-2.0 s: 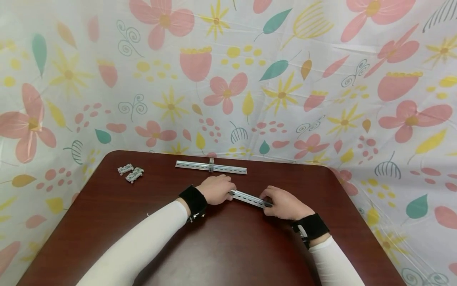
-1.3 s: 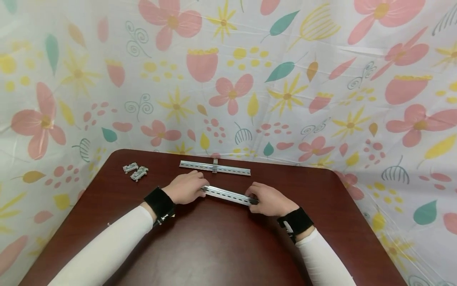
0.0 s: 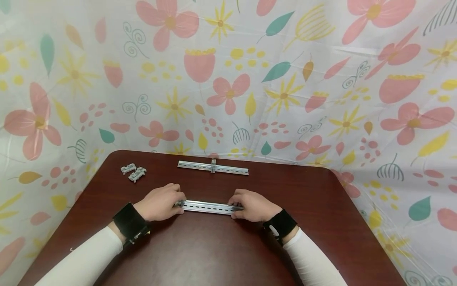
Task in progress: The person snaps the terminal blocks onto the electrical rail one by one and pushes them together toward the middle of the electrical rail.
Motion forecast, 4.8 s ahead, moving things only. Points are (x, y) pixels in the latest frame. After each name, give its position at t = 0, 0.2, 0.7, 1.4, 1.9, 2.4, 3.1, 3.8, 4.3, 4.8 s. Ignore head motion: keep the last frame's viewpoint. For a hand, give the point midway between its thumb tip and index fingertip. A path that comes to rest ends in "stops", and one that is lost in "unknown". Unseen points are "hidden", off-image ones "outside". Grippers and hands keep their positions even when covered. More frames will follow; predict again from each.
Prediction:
left hand: (190, 209) (190, 209) (190, 209) (189, 203) (164, 172) (151, 169) (150, 176) (145, 176) (137, 177) (136, 180)

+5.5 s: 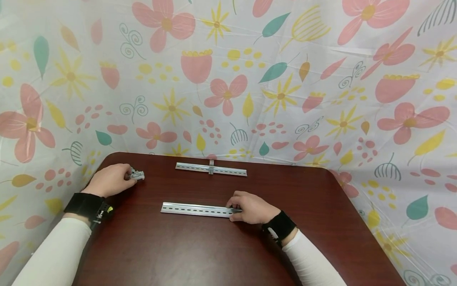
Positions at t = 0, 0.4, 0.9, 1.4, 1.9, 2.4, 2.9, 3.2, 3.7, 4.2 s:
gray terminal block: (137, 176) (145, 174) (156, 176) (169, 182) (187, 186) (198, 189) (201, 192) (202, 192) (204, 180) (203, 181)
left hand: (139, 179) (148, 178) (157, 179) (172, 185) (189, 189) (199, 192) (203, 193) (206, 192) (206, 188) (204, 187)
right hand: (235, 214) (235, 214) (233, 213) (226, 208) (216, 201) (211, 193) (212, 194) (214, 192) (216, 183) (215, 184)

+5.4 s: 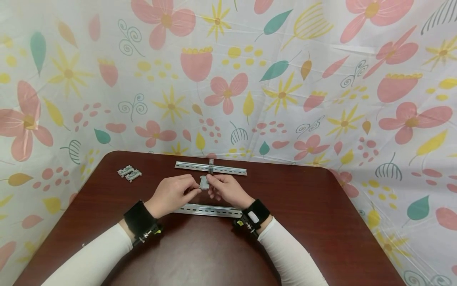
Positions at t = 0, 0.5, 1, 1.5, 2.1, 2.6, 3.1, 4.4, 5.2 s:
gray terminal block: (204, 183) (205, 184) (208, 183) (208, 184) (206, 190) (203, 197) (201, 199) (200, 205) (199, 205)
left hand: (205, 192) (207, 194) (204, 199) (194, 211) stops
right hand: (214, 185) (214, 188) (216, 186) (217, 187) (217, 189) (212, 194) (210, 197) (209, 205) (210, 207)

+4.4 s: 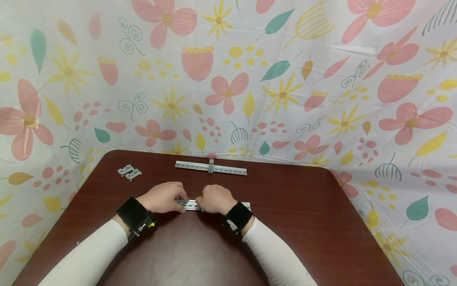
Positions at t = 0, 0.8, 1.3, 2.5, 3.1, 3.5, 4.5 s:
left hand: (193, 208) (194, 208) (194, 208) (191, 201) (165, 175) (145, 170) (144, 176)

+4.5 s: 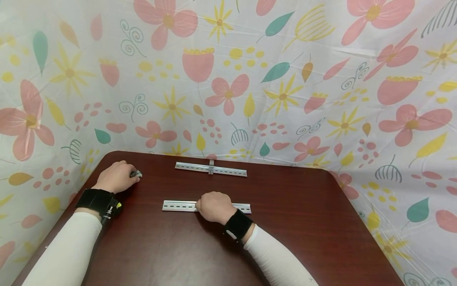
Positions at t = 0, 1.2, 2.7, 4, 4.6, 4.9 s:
gray terminal block: (136, 175) (139, 179) (158, 177) (186, 186) (191, 188) (191, 189)
left hand: (144, 177) (145, 182) (166, 178) (193, 187) (199, 191) (199, 191)
right hand: (210, 210) (210, 210) (210, 207) (205, 192) (203, 195) (204, 196)

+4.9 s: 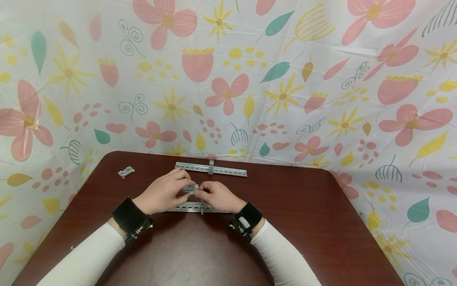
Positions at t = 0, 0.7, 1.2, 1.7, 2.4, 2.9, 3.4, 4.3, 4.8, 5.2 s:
gray terminal block: (191, 189) (196, 178) (195, 178) (195, 176) (197, 181) (199, 181) (208, 180) (211, 194) (209, 198) (207, 200)
left hand: (199, 191) (195, 184) (196, 187) (196, 183) (199, 187) (202, 193) (201, 209) (196, 209) stops
right hand: (204, 196) (207, 186) (207, 186) (207, 181) (207, 182) (210, 183) (216, 182) (223, 191) (220, 196) (219, 199)

